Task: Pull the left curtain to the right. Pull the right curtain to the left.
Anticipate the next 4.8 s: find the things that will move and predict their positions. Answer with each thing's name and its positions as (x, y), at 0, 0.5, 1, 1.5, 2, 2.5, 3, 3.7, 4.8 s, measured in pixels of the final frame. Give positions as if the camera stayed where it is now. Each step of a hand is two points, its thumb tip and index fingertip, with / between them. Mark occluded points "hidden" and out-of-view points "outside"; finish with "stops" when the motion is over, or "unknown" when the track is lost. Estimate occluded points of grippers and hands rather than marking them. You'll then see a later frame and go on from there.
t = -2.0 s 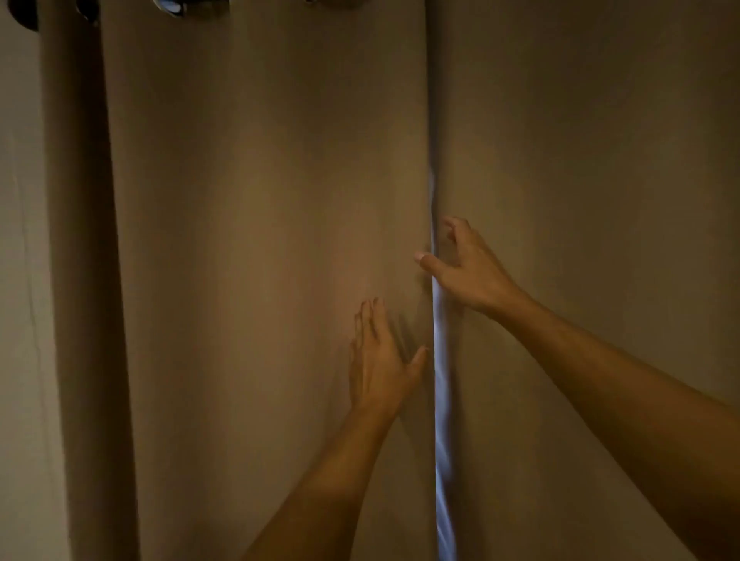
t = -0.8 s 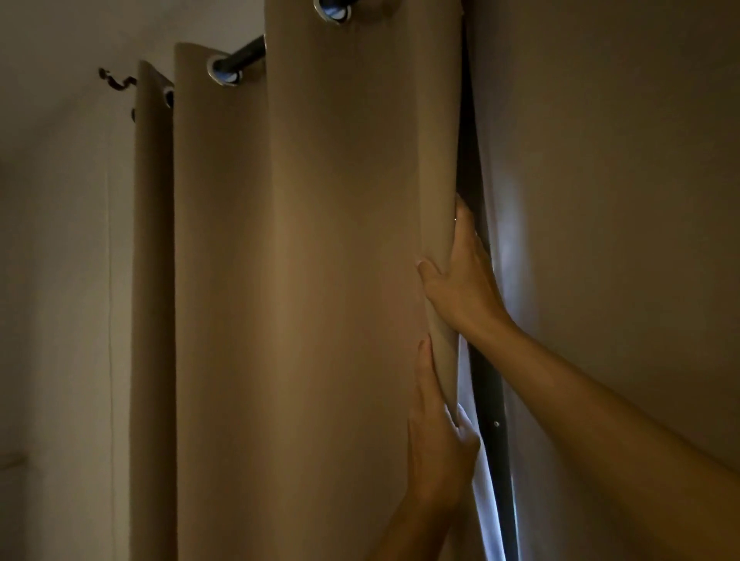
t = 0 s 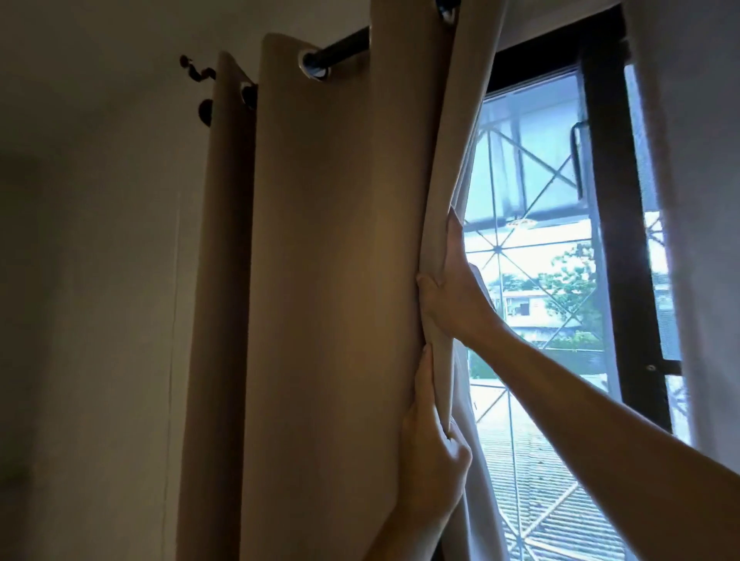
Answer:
beige grommet curtain: (341, 312) (291, 315) (263, 311) (250, 312) (228, 317) (214, 325) (208, 330) (224, 354) hidden
left hand: (451, 386)/(439, 398) (348, 397)/(334, 351) (292, 385)/(284, 338) (251, 377)/(247, 337) (218, 377)/(214, 338) (212, 377)/(205, 339) (236, 380)/(215, 339) (299, 348)/(284, 315) (726, 239)/(648, 200)
right hand: (427, 271)/(449, 202) (337, 278)/(347, 209) (283, 287)/(289, 223) (253, 288)/(253, 228) (222, 292)/(217, 235) (217, 295)/(217, 239) (227, 303)/(223, 246) (328, 291)/(341, 273) (724, 381)/outside

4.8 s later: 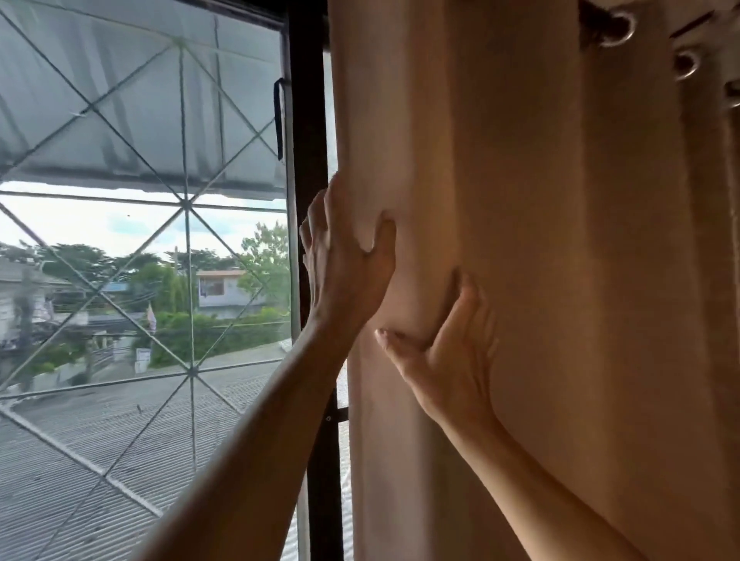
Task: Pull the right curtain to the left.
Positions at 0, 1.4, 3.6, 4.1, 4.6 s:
beige grommet curtain: (538, 307) (622, 291) (699, 267) (714, 270) (713, 271)
left hand: (387, 212)/(340, 167) (539, 215)/(498, 159) (680, 222)/(660, 182) (694, 224)/(671, 188) (697, 223)/(679, 189)
right hand: (377, 329)/(461, 271) (520, 343)/(550, 294) unknown

